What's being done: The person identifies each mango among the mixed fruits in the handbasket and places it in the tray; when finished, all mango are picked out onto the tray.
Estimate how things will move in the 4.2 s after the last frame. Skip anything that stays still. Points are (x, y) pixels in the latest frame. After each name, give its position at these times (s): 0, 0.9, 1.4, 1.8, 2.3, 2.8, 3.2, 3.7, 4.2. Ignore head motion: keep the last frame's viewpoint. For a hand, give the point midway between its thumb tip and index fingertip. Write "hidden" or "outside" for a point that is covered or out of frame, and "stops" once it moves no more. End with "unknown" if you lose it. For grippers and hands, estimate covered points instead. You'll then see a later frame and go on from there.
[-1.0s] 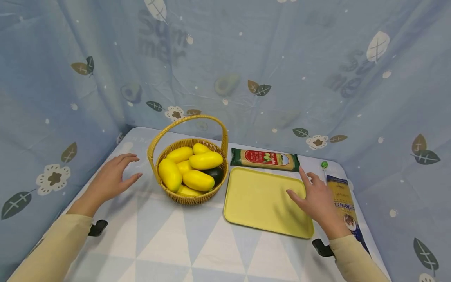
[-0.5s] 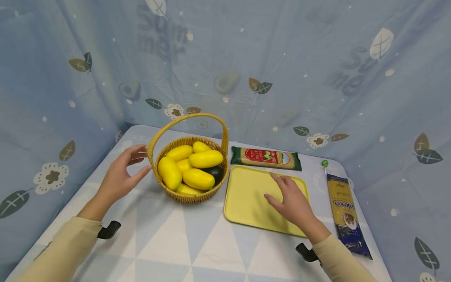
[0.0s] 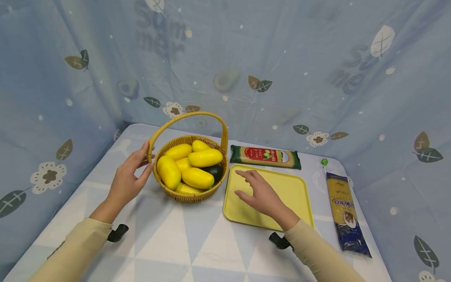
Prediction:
yellow mango: (198, 178) (196, 177) (195, 177) (204, 174) (235, 172) (248, 174) (248, 175) (246, 174) (245, 174)
right hand: (234, 183) (192, 179) (193, 177) (201, 175) (232, 173) (246, 174) (247, 175) (243, 174) (243, 173)

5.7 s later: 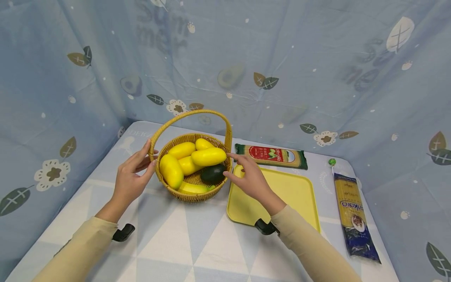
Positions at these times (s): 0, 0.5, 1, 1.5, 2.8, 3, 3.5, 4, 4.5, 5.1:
yellow mango: (209, 157) (207, 157) (205, 158) (207, 159) (258, 170) (270, 173) (281, 179) stops
right hand: (224, 164) (202, 154) (201, 158) (204, 159) (256, 171) (267, 173) (281, 178) (281, 181) (281, 180) (278, 178)

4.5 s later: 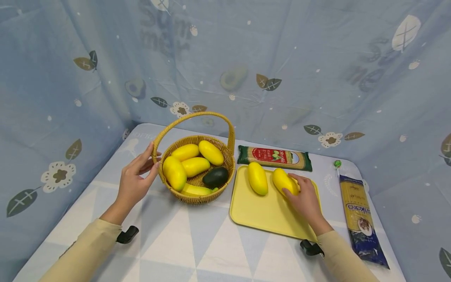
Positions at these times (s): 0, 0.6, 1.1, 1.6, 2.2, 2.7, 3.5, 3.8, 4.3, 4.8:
yellow mango: (174, 173) (174, 173) (174, 173) (174, 173) (174, 173) (174, 171) (178, 170) (187, 169) (211, 173) (248, 177)
right hand: (285, 182) (282, 180) (263, 177) (232, 173) (190, 170) (170, 171) (176, 171) (184, 168) (211, 173) (249, 180)

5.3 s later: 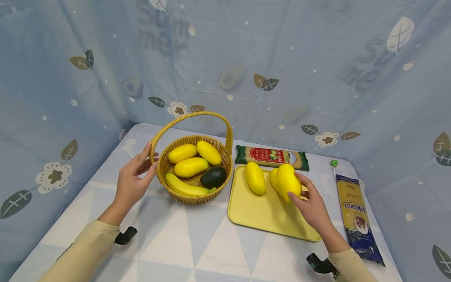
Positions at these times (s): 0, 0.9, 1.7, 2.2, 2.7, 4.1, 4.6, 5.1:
yellow mango: (288, 183) (308, 189) stops
right hand: (290, 182) (310, 188) (314, 189) (309, 183) (285, 178) (191, 161) (184, 169) (183, 170)

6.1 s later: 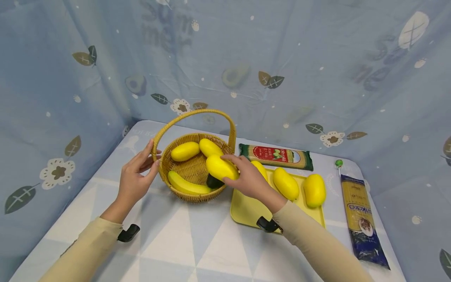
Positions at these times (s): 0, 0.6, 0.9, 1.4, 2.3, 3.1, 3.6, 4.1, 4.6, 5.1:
yellow mango: (221, 168) (250, 187) (250, 199) (250, 204) (249, 207) stops
yellow mango: (211, 148) (211, 148) (211, 148) (211, 148) (211, 148) (209, 148) (205, 154) (204, 154) (206, 151) (219, 159)
right hand: (219, 169) (248, 188) (249, 199) (247, 204) (236, 180) (203, 149) (204, 153) (203, 154) (205, 151) (218, 159)

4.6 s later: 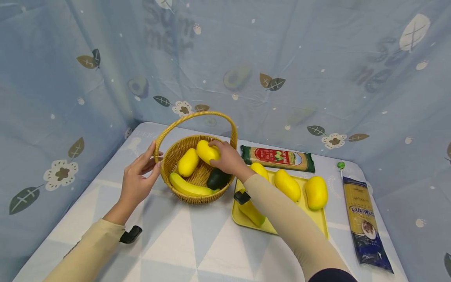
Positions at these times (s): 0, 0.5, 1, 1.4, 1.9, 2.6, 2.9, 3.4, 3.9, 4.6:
yellow mango: (208, 153) (221, 160) (258, 181) (281, 203) (285, 213) stops
right hand: (207, 153) (220, 161) (258, 184) (281, 206) (285, 215) (283, 202) (263, 188) (224, 170) (193, 161) (179, 161)

